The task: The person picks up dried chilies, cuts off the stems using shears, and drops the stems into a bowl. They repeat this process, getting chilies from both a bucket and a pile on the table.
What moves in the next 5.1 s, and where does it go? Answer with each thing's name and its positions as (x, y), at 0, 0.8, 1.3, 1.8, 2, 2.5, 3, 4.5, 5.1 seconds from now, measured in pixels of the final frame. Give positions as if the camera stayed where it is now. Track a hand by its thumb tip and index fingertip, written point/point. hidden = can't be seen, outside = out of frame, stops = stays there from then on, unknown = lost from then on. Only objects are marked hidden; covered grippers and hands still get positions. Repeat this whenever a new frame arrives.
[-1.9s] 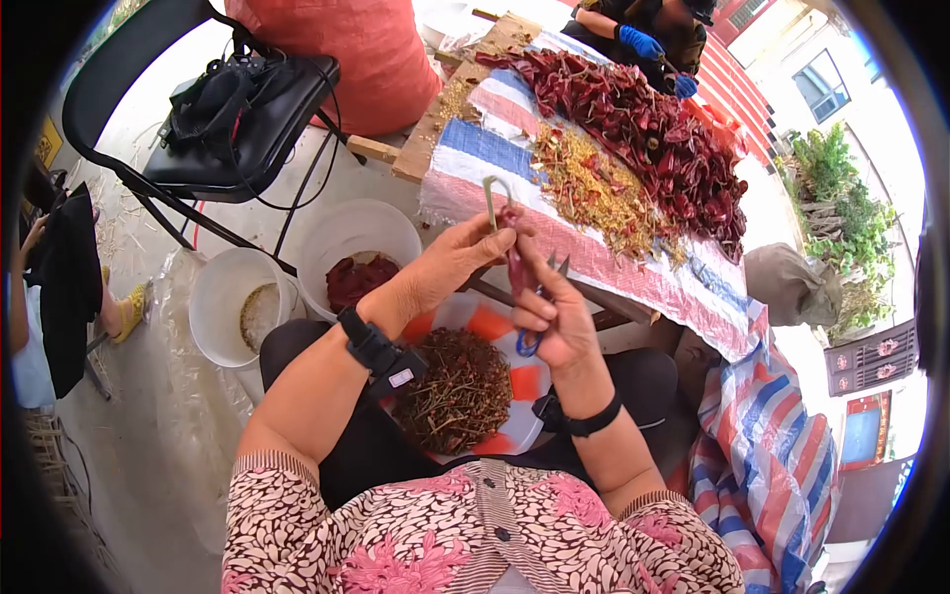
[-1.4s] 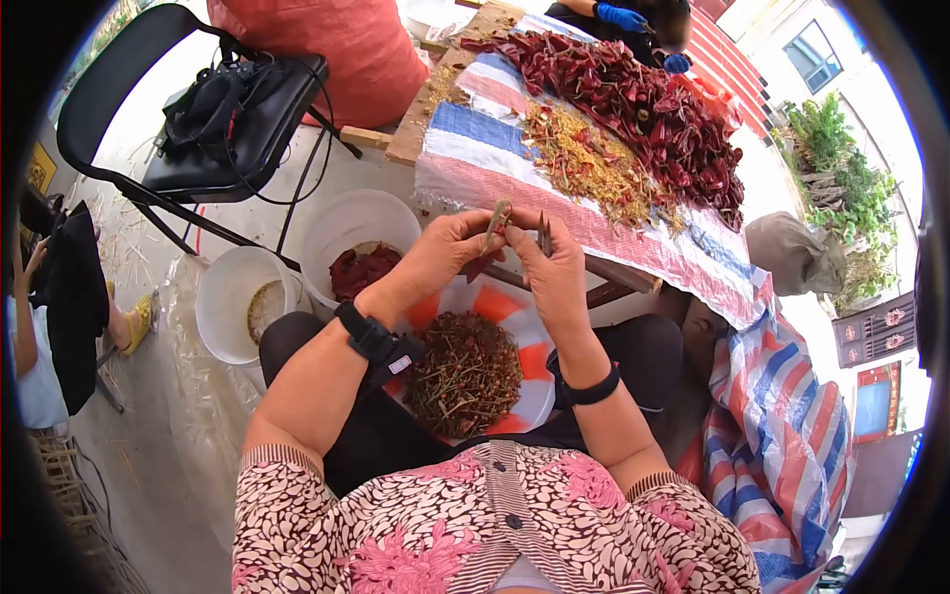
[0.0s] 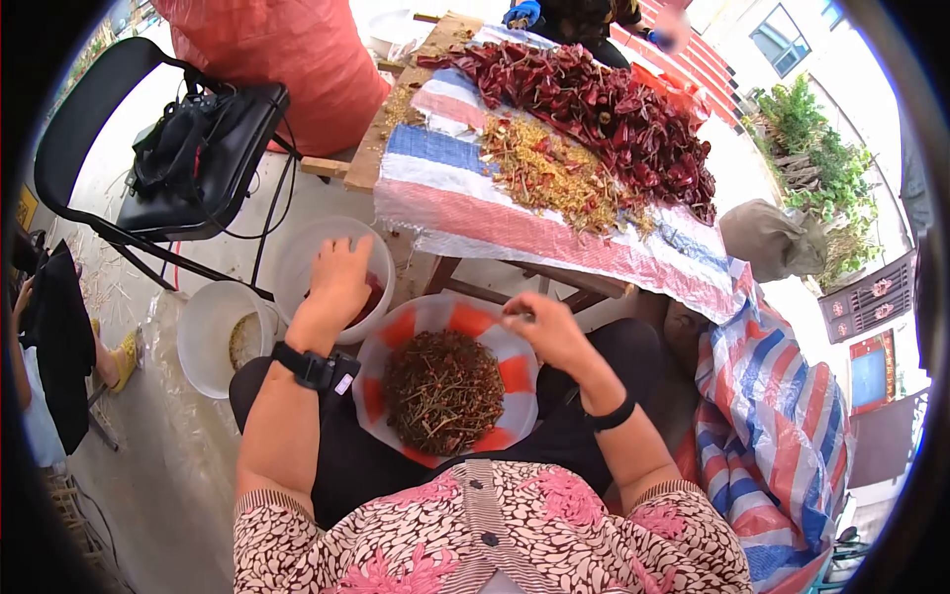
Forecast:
blue-handled shears: hidden hidden (612, 237) (538, 301) (512, 311) (506, 350) (498, 352) (594, 169) (495, 276)
dried red chili: hidden hidden (519, 222) (490, 285) (481, 295) (489, 305) (393, 292) hidden hidden
dried red chili: hidden hidden hidden hidden hidden hidden hidden (578, 125) (453, 246)
left hand: (364, 276)/(368, 252) (397, 309)/(397, 290) (479, 264)/(486, 215) (494, 289)/(498, 304) (487, 288)/(488, 309) (487, 306)/(492, 320) (386, 299)/(392, 288) (425, 288)/(432, 270) (446, 249)/(456, 245)
right hand: (508, 323)/(510, 314) (585, 147)/(585, 140) (581, 229)/(576, 219) (507, 292)/(501, 279) (495, 293)/(500, 284) (511, 277)/(502, 286) (493, 359)/(496, 349) (580, 131)/(581, 132) (462, 256)/(465, 251)

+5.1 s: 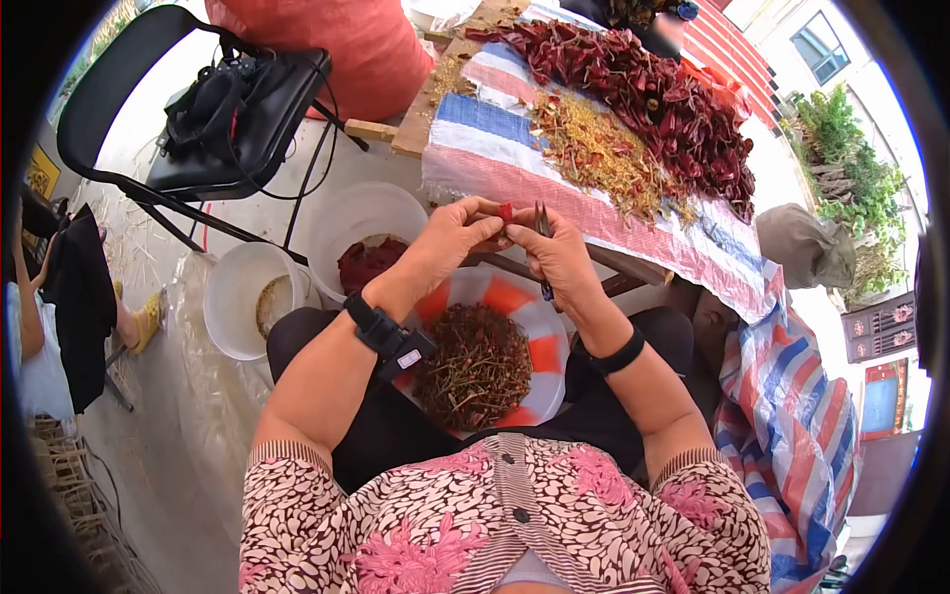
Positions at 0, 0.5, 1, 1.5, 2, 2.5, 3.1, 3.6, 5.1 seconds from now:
blue-handled shears: (545, 249) (524, 278) (511, 268) hidden hidden hidden (513, 336) (540, 338) hidden
dried red chili: (505, 215) (465, 232) (474, 233) (390, 224) hidden hidden hidden hidden hidden
left hand: (497, 218)/(507, 215) (456, 220)/(463, 224) (463, 227)/(471, 228) (386, 229)/(378, 221) (407, 268)/(403, 249) (406, 278)/(404, 259) (465, 294)/(466, 277) (510, 276)/(508, 268) (426, 284)/(423, 268)
right hand: (514, 227)/(516, 221) (501, 248)/(501, 244) (480, 256)/(488, 256) (473, 327)/(474, 329) (456, 336)/(452, 332) (452, 335)/(441, 320) (510, 295)/(492, 281) (541, 299)/(520, 279) (631, 128)/(626, 113)

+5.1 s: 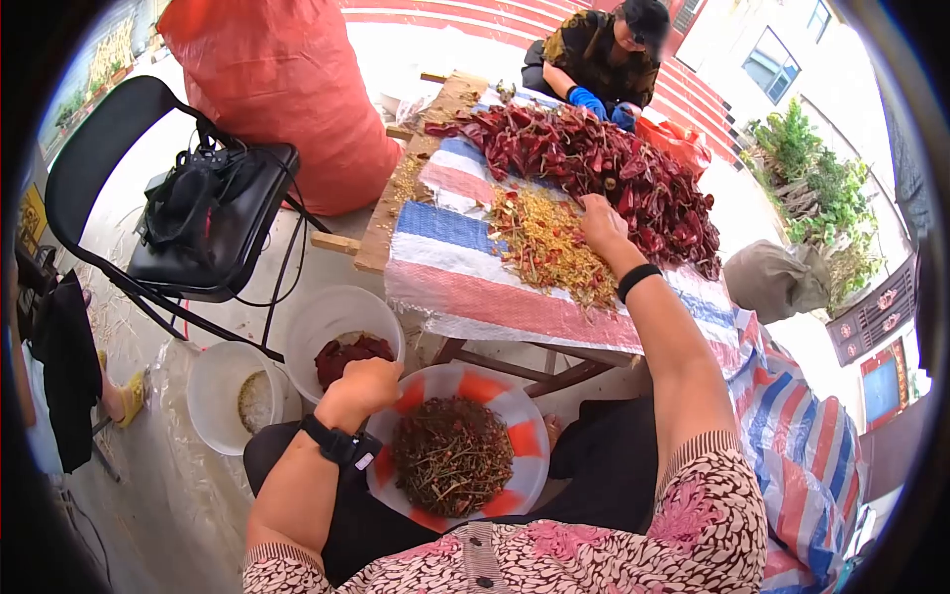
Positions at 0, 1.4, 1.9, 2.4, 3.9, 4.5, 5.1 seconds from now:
blue-handled shears: hidden hidden hidden (635, 248) (534, 372) (524, 423) (538, 396)
dried red chili: hidden hidden hidden (603, 186) (490, 365) (508, 404) (487, 390)
pale chili stem: hidden hidden hidden hidden (528, 350) (528, 369) (521, 383)
left hand: (397, 395)/(393, 379) (456, 361)/(440, 356) (438, 399)/(448, 389) (462, 400)/(474, 389) (492, 379)/(486, 360) (500, 412)/(491, 406) (488, 390)/(491, 389)
right hand: (588, 215)/(583, 200) (586, 189)/(599, 191) (589, 183)/(589, 190) (626, 201)/(627, 210) (504, 360)/(509, 358) (511, 373)/(510, 386) (509, 381)/(510, 383)

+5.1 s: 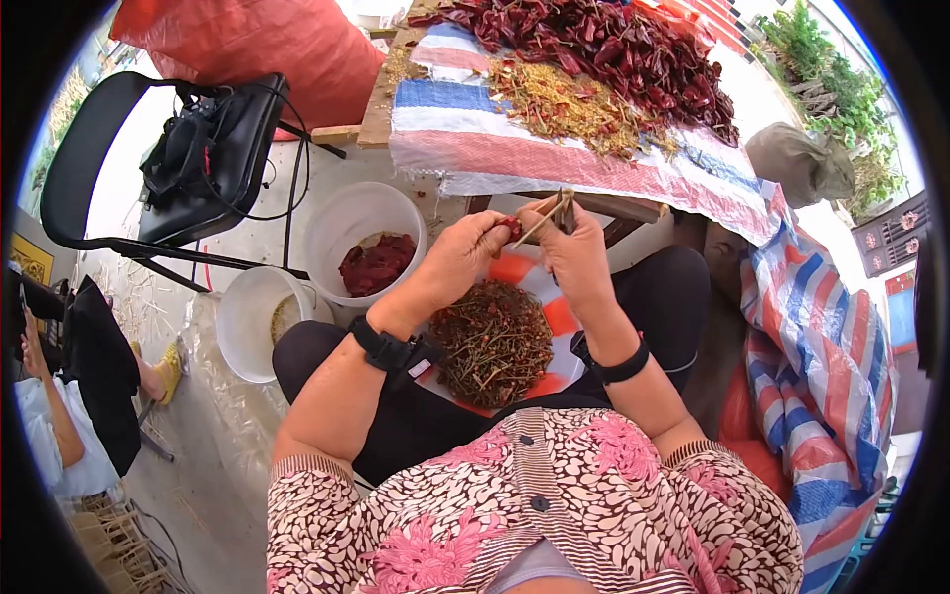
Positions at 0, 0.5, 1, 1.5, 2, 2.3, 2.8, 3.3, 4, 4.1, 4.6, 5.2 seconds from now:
blue-handled shears: (564, 227) (514, 245) (531, 278) (538, 272) (537, 274) (536, 276) (535, 278) (573, 210) (620, 120) (603, 158) (567, 248) (539, 211)
dried red chili: (509, 229) (481, 224) (507, 225) (493, 232) (458, 239) (399, 229) hidden hidden hidden hidden hidden hidden
pale chili stem: (543, 217) (503, 233) (538, 213) (548, 218) hidden hidden hidden hidden hidden hidden hidden hidden
dried red chili: hidden hidden hidden hidden hidden hidden hidden hidden (565, 74) (550, 118) (518, 194) (472, 208)
left hand: (510, 227)/(514, 231) (482, 212)/(490, 221) (494, 219)/(510, 233) (484, 230)/(500, 242) (451, 235)/(474, 230) (406, 240)/(414, 234) (405, 264)/(405, 254) (425, 266)/(431, 252) (473, 208)/(476, 173) (490, 197)/(487, 143) (518, 221)/(516, 167) (487, 215)/(486, 207)
right hand: (531, 213)/(532, 218) (495, 219)/(496, 214) (537, 211)/(523, 212) (545, 215)/(533, 225) (522, 330)/(516, 323) (506, 338)/(510, 325) (537, 286)/(536, 269) (574, 69)/(583, 75) (582, 69)/(601, 87) (565, 106)/(585, 129) (526, 183)/(534, 208) (494, 209)/(491, 190)

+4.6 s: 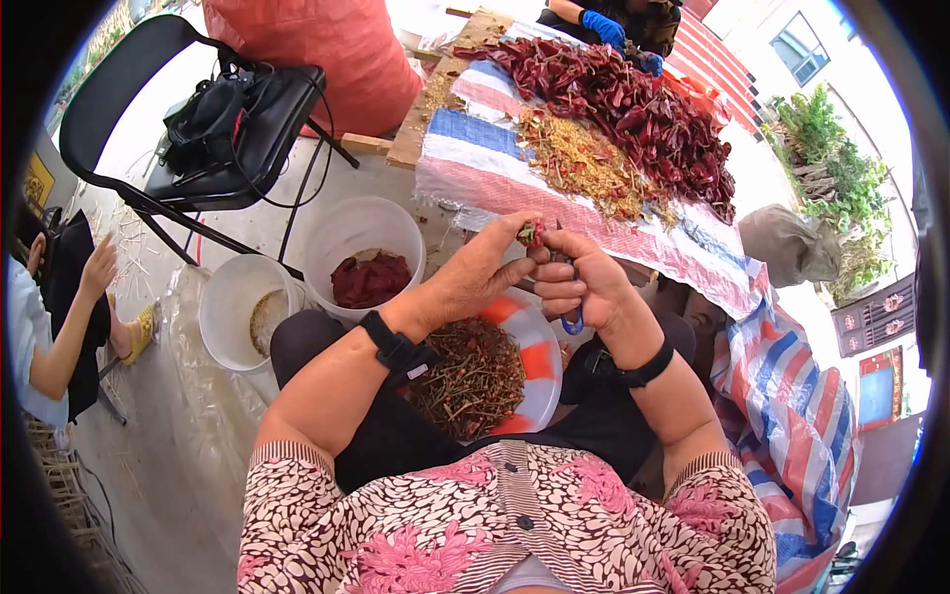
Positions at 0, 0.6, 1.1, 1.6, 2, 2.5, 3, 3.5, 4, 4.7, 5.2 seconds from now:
blue-handled shears: (570, 297) (552, 260) (537, 275) (530, 311) (583, 274) hidden hidden hidden (572, 244) (539, 255) (533, 281)
dried red chili: (536, 241) (491, 245) (495, 254) (504, 270) (490, 323) hidden hidden hidden hidden hidden hidden
dried red chili: hidden hidden hidden hidden hidden hidden hidden (604, 105) (506, 215) (488, 238) (495, 253)
left hand: (531, 265)/(539, 215) (504, 255)/(503, 246) (504, 264)/(507, 270) (510, 283)/(515, 274) (486, 335)/(480, 334) (391, 265)/(392, 251) (416, 301)/(419, 287) (452, 275)/(455, 266) (511, 231)/(511, 178) (495, 248)/(498, 249) (493, 263)/(504, 268)
right hand: (544, 232)/(548, 256) (511, 250)/(513, 232) (521, 241)/(515, 243) (535, 249)/(516, 250) (597, 222)/(577, 230) (503, 336)/(510, 329) (597, 112)/(593, 125) (632, 99)/(627, 103) (560, 213)/(546, 223) (505, 240)/(507, 230) (526, 237)/(519, 242)

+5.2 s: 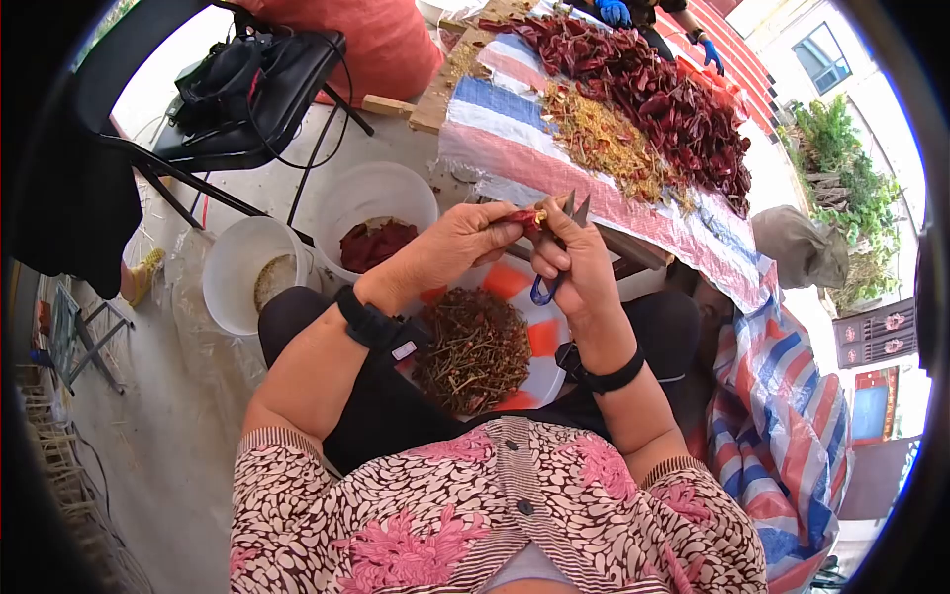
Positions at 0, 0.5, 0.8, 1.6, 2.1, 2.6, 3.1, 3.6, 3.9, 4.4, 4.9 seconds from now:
blue-handled shears: (560, 249) (589, 259) (529, 297) (608, 198) (647, 146) (587, 230) (625, 188) (577, 204) (568, 189) (558, 191) (570, 233)
dried red chili: (522, 218) (512, 261) (426, 204) hidden hidden hidden hidden hidden hidden hidden hidden
dried red chili with pale end: hidden hidden hidden hidden (638, 95) (526, 153) (488, 142) (520, 167) (515, 185) (509, 190) (508, 200)
dried red chili: hidden hidden hidden hidden (661, 102) (574, 165) (596, 114) (572, 110) stops
left hand: (521, 228)/(531, 235) (507, 259)/(511, 266) (413, 219)/(422, 195) (443, 256)/(447, 240) (471, 235)/(479, 219) (513, 147)/(521, 147) (470, 125)/(488, 126) (514, 176)/(522, 158) (522, 198)/(534, 180) (516, 203)/(523, 201) (514, 212)/(528, 204)
right hand: (555, 205)/(548, 209) (602, 206)/(595, 215) (519, 309)/(536, 289) (635, 113)/(633, 101) (649, 113)/(638, 109) (584, 198)/(557, 191) (609, 149)/(599, 142) (553, 167)/(545, 159) (533, 181)/(529, 179) (531, 173)/(522, 178) (553, 201)/(551, 214)

